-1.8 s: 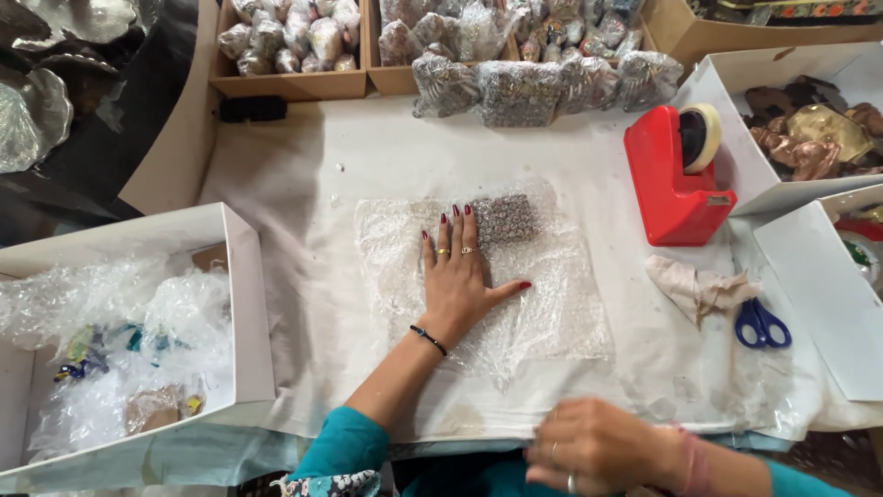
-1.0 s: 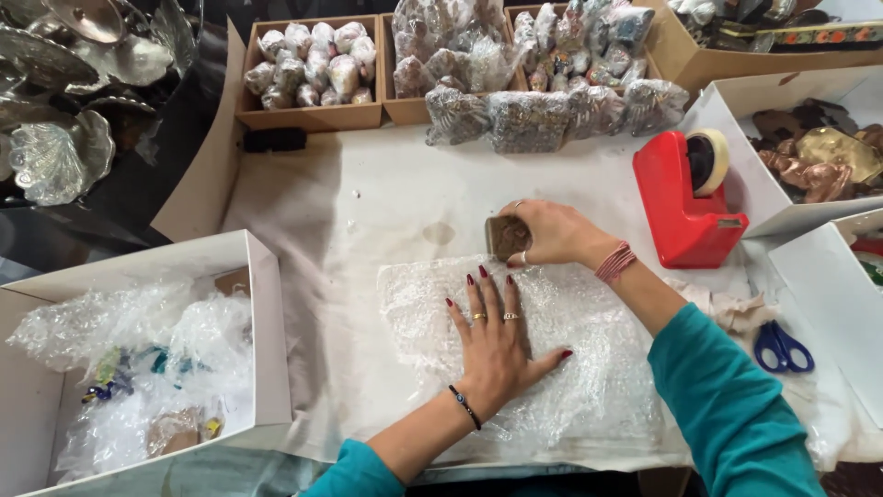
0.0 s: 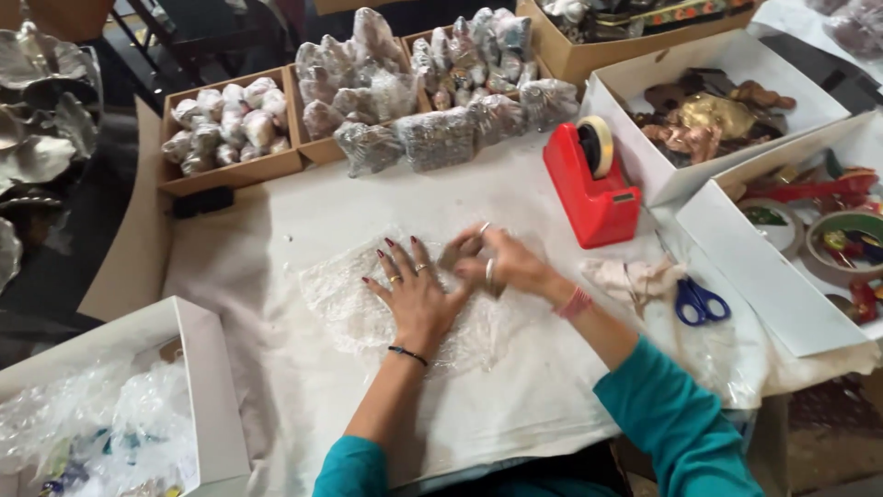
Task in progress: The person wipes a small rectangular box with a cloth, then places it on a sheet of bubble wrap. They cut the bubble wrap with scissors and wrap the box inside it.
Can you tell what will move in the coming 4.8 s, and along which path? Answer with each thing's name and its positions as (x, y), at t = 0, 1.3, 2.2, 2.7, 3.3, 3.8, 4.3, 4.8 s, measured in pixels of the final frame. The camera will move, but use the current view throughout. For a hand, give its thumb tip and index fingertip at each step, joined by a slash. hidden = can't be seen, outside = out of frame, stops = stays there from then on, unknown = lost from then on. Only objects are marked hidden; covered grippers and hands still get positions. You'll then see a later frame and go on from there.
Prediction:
small ornate brown box: (470, 261) (478, 265) (461, 244) stops
left hand: (460, 284)/(412, 239) (469, 313)/(415, 249) (450, 299)/(395, 242) (445, 296)/(397, 241) (477, 314)/(421, 260) (418, 281)/(376, 241) (457, 290)/(416, 238) (407, 279)/(383, 244)
right hand: (460, 270)/(457, 243) (492, 306)/(462, 239) (457, 283)/(449, 223) (464, 279)/(454, 221) (463, 276)/(474, 224) (464, 274)/(475, 224) (463, 274)/(473, 223) (451, 275)/(470, 230)

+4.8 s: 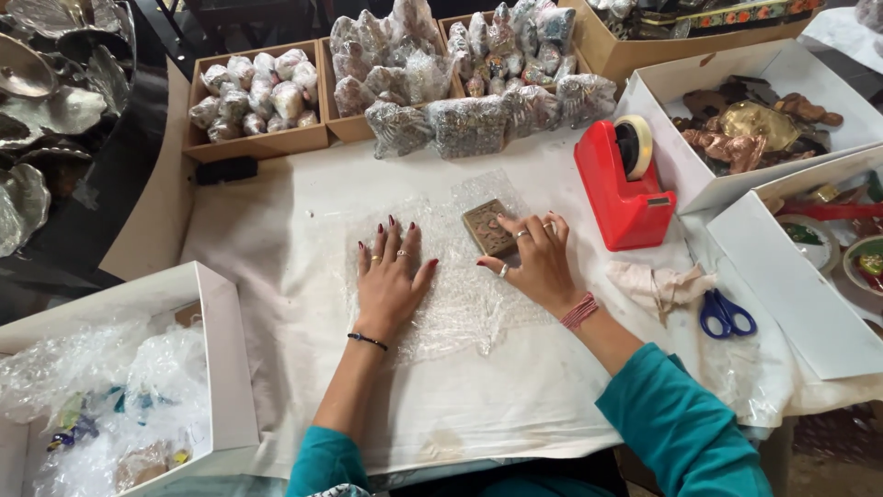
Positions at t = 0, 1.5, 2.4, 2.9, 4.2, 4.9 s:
blue-handled scissors: (719, 305) (719, 305) (816, 335) (537, 401) (519, 389) (499, 376)
left hand: (433, 263)/(411, 226) (419, 248)/(405, 227) (475, 368)/(463, 294) (469, 348)/(473, 338) (483, 349)/(478, 345) (478, 378)/(488, 353)
right hand: (479, 263)/(502, 218) (658, 265)/(658, 254) (823, 379)/(833, 373) (597, 410)/(573, 456) (564, 402)/(558, 445) (533, 387)/(539, 437)

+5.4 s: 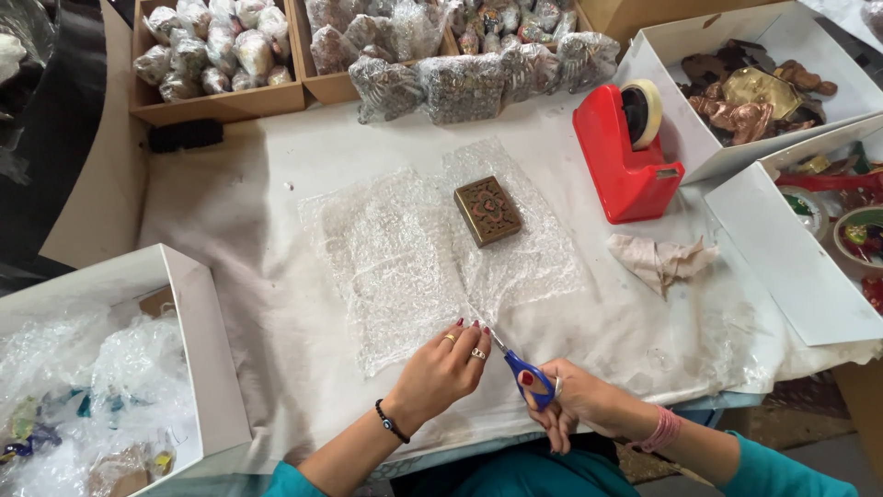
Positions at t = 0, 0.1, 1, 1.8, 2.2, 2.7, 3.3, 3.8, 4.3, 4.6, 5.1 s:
blue-handled scissors: (515, 360) (513, 359) (501, 338) (495, 325) (492, 310) (489, 305) (487, 309) (488, 305) (480, 301) (479, 286) (476, 273)
left hand: (471, 356)/(484, 330) (472, 354)/(484, 329) (475, 354)/(485, 329) (476, 353)/(485, 333) (480, 353)/(488, 335) (460, 336)/(454, 282) (443, 312)/(465, 291) (443, 317)/(470, 296) stops
right hand: (526, 372)/(544, 411) (530, 365)/(542, 408) (514, 368)/(521, 385) (507, 330)/(519, 369) (512, 308)/(507, 361) (503, 307)/(503, 351) (504, 314)/(506, 356) (502, 303)/(502, 353) (490, 306)/(502, 343) (489, 280)/(495, 335) (487, 277)/(493, 319)

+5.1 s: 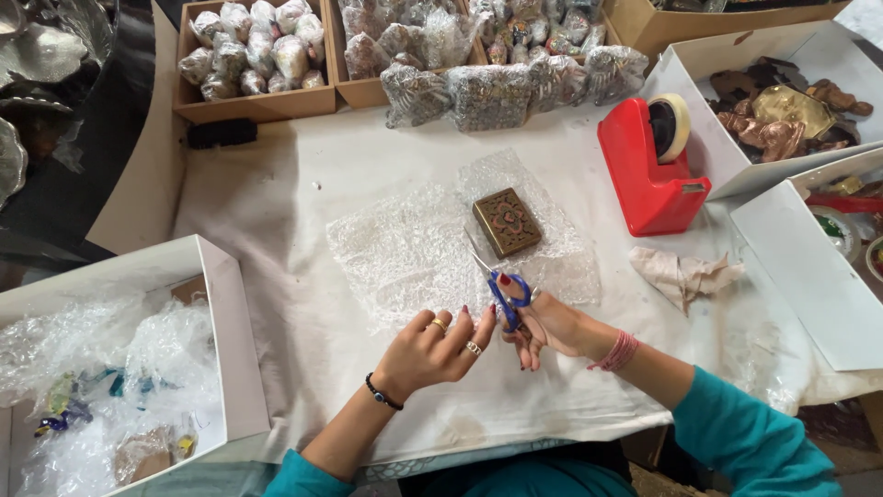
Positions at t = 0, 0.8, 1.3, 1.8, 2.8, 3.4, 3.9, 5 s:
clear bubble wrap sheet: (465, 248) (458, 247) (455, 250) (455, 252) (458, 265) (504, 224) stops
blue-handled scissors: (497, 280) (481, 256) (473, 244) (467, 238) (455, 231) (453, 231) (492, 268) (341, 284)
bubble wrap offcut: hidden hidden hidden hidden hidden (424, 307) (422, 317) (315, 284)
left hand: (467, 324)/(493, 308) (469, 330)/(494, 314) (474, 330)/(495, 316) (485, 338)/(498, 323) (504, 368)/(515, 360) (505, 387)/(525, 379) (468, 324)/(474, 301) (341, 259)/(314, 270)
right hand: (507, 285)/(511, 327) (493, 251)/(500, 298) (485, 239)/(493, 284) (476, 237)/(489, 273) (462, 230)/(479, 266) (466, 229)/(483, 262) (490, 277)/(505, 264) (474, 317)/(492, 309)

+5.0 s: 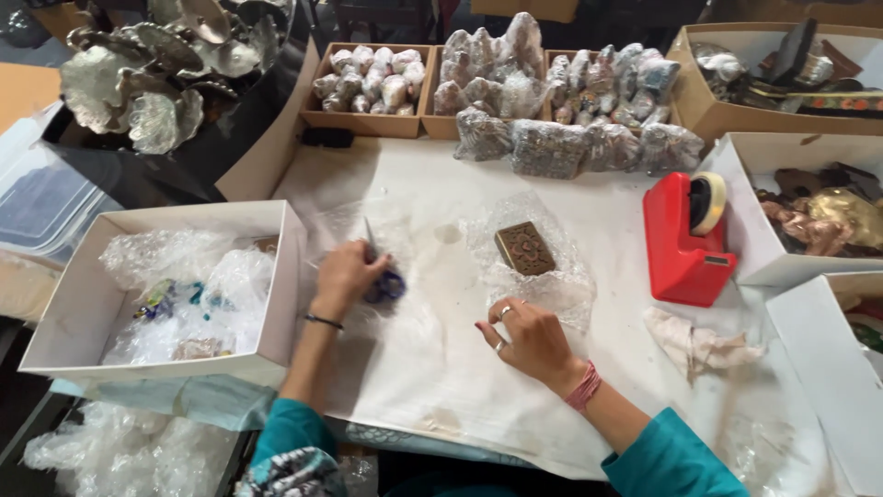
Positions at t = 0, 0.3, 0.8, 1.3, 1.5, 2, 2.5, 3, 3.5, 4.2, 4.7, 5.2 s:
small ornate brown box: (526, 250) (526, 250) (520, 255) (526, 257) (522, 262) (593, 242) (521, 273) (532, 267) (512, 279) stops
clear bubble wrap sheet: (531, 262) (531, 262) (518, 260) (518, 260) (510, 274) (536, 301) (520, 295) (534, 291) (516, 288) (513, 294) (517, 264) (517, 267)
blue-handled scissors: (381, 273) (345, 255) stops
bubble wrap offcut: (362, 269) (339, 251) stops
left hand: (389, 258)/(366, 262) (353, 243)/(332, 232) (472, 259)/(456, 234) (504, 315)/(495, 297) (521, 345)/(522, 339) (518, 276)/(514, 230) (526, 336)/(473, 276) (512, 335)/(500, 246) (522, 339)/(478, 260) (467, 354)/(480, 296) (510, 269)/(514, 262) (517, 253)/(511, 250)
right hand: (479, 327)/(497, 324) (523, 292)/(536, 288) (518, 290)/(546, 255) (516, 275)/(549, 246) (524, 285)/(545, 244) (591, 278)/(607, 228) (518, 299)/(542, 261) (534, 292)/(552, 244) (518, 306)/(531, 259) (525, 307)/(542, 263) (540, 303)/(537, 275) (537, 285)/(548, 252)

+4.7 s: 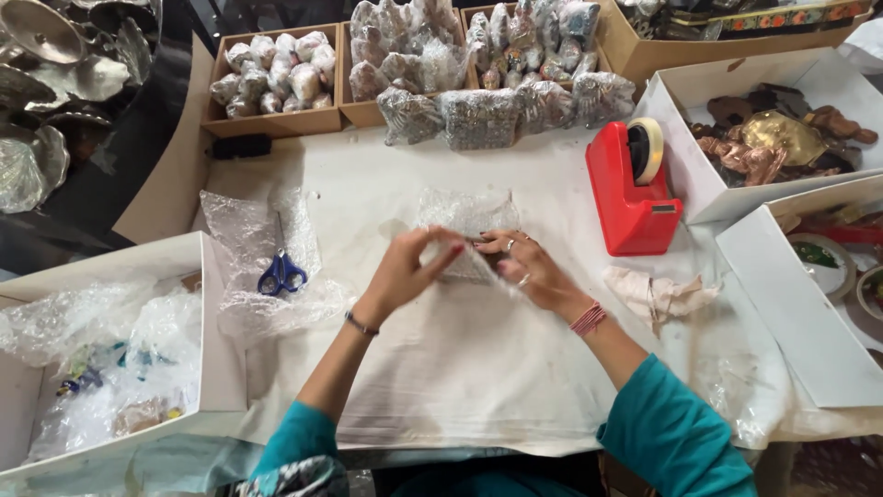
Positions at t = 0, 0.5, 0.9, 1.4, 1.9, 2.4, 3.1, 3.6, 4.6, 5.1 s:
clear bubble wrap sheet: (465, 242) (468, 244) (455, 243) (463, 248) (468, 256) (468, 249) (475, 249) (476, 248) (483, 247) (488, 249)
left hand: (457, 250)/(461, 241) (465, 230)/(459, 227) (421, 205)/(415, 200) (482, 290)/(467, 240) (477, 296)/(467, 243) (475, 294)/(466, 247) (483, 283)/(466, 236) (491, 199)/(485, 191) (476, 187)/(476, 193) (492, 198)/(485, 198)
right hand: (497, 276)/(489, 248) (490, 259)/(495, 223) (494, 269)/(471, 243) (500, 261)/(492, 241) (483, 208)/(496, 189) (473, 201)/(481, 199) (491, 187)/(495, 187) (500, 190)/(498, 185) (530, 175)/(516, 167) (504, 188)/(499, 195)

